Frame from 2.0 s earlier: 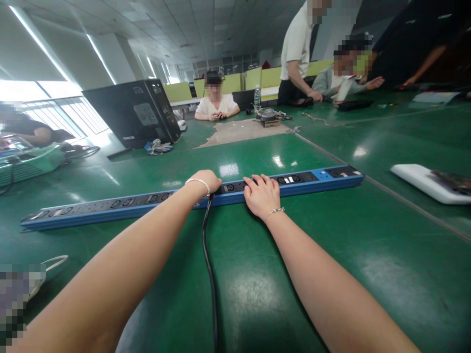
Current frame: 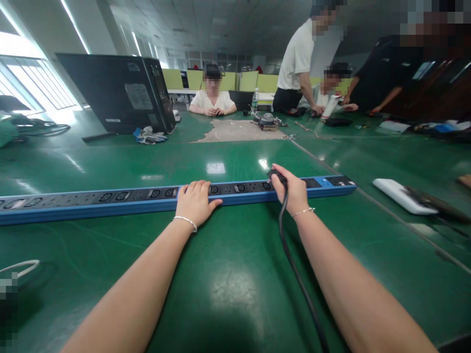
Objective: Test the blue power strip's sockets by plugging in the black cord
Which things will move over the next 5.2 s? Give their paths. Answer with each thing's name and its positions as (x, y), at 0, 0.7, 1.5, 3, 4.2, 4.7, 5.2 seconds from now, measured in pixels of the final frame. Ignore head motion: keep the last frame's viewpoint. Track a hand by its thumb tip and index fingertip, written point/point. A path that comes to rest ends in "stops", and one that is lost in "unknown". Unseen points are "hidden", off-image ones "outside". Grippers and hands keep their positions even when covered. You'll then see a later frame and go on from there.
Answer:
black power cord with plug: (283, 235) (291, 241) (343, 237) (332, 236) (346, 237) (347, 234) (340, 236)
right hand: (272, 176)/(270, 167) (279, 187)/(274, 177) (325, 177)/(325, 171) (315, 181)/(312, 175) (326, 179)/(323, 174) (334, 175)/(331, 171) (318, 174)/(316, 169)

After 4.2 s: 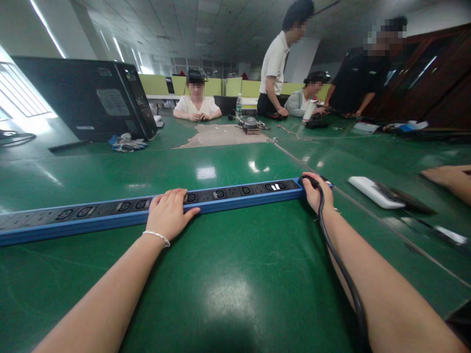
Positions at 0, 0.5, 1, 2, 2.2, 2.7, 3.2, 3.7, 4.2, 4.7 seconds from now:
black power cord with plug: (326, 236) (327, 234) (319, 236) (321, 236) (320, 236) (322, 236) (322, 236) (319, 237) (317, 237) (313, 239)
right hand: (305, 180)/(302, 175) (311, 176)/(309, 172) (295, 175)/(294, 171) (300, 175)/(297, 172) (299, 176)/(295, 172) (301, 176)/(298, 172) (300, 176)/(296, 172) (298, 177)/(294, 174) (295, 179)/(291, 176) (295, 184)/(292, 177)

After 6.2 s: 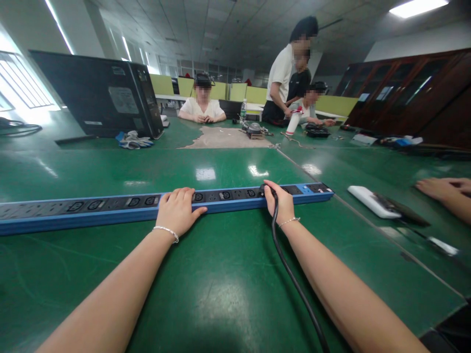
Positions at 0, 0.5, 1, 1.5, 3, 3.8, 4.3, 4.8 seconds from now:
black power cord with plug: (276, 244) (271, 246) (259, 247) (236, 243) (211, 256) (209, 255) (210, 254) (156, 256)
left hand: (205, 207)/(194, 191) (204, 206)/(195, 191) (204, 207)/(196, 191) (204, 207)/(196, 191) (215, 198)/(213, 193) (217, 192)/(214, 191) (216, 192)/(211, 190) (171, 167)/(168, 169)
right hand: (266, 187)/(262, 182) (263, 191)/(259, 184) (246, 189)/(242, 183) (217, 188)/(214, 182) (222, 211)/(218, 191) stops

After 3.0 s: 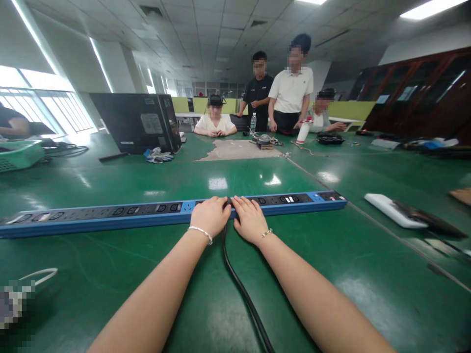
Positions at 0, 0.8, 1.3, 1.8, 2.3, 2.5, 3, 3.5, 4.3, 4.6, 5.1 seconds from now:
black power cord with plug: (226, 258) (224, 258) (225, 256) (180, 254) (170, 264) (169, 266) (174, 268) (172, 269) (181, 266) (143, 265) (122, 279)
left hand: (229, 205)/(227, 201) (231, 200)/(228, 199) (230, 200)/(225, 198) (193, 179)/(190, 180) (186, 198)/(182, 198) (188, 200)/(184, 200) (191, 203)/(187, 202) (192, 202)/(186, 203) (189, 192)/(183, 194) (157, 182)/(146, 184) (145, 200)/(136, 202)

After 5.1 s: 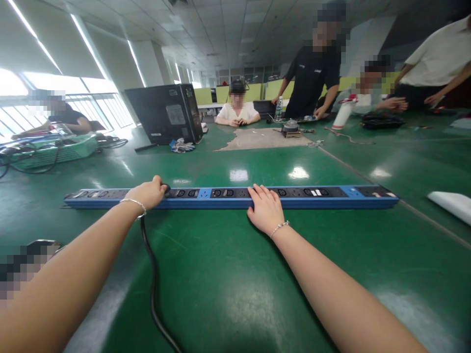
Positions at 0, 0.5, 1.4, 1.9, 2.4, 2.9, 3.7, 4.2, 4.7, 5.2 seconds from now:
black power cord with plug: (149, 251) (149, 251) (151, 247) (95, 264) (120, 253) (138, 252) (141, 248) (144, 247) (144, 249) (174, 248)
left hand: (167, 185)/(161, 187) (170, 188)/(165, 190) (168, 186)/(160, 189) (113, 183)/(102, 187) (145, 184)/(138, 186) (167, 186)/(161, 189) (173, 189)/(164, 191) (172, 188)/(164, 190) (174, 176)/(169, 180) (203, 188)/(198, 199)

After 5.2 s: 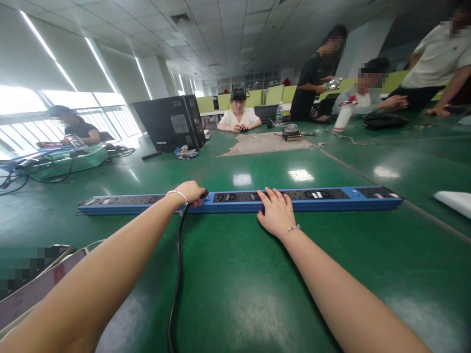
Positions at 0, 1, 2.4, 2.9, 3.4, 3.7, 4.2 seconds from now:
black power cord with plug: (179, 251) (188, 255) (230, 256) (234, 255) (235, 249) (238, 250) (237, 246)
left hand: (206, 193)/(202, 204) (208, 190)/(203, 188) (246, 195)/(242, 205) (250, 194)/(241, 196) (237, 200)/(233, 191) (239, 204)/(234, 191) (240, 204)/(233, 192)
right hand: (262, 210)/(259, 192) (261, 210)/(261, 191) (260, 210)/(260, 191) (260, 209)/(260, 191) (247, 211)/(240, 193) (242, 207)/(239, 195) (244, 204)/(238, 194)

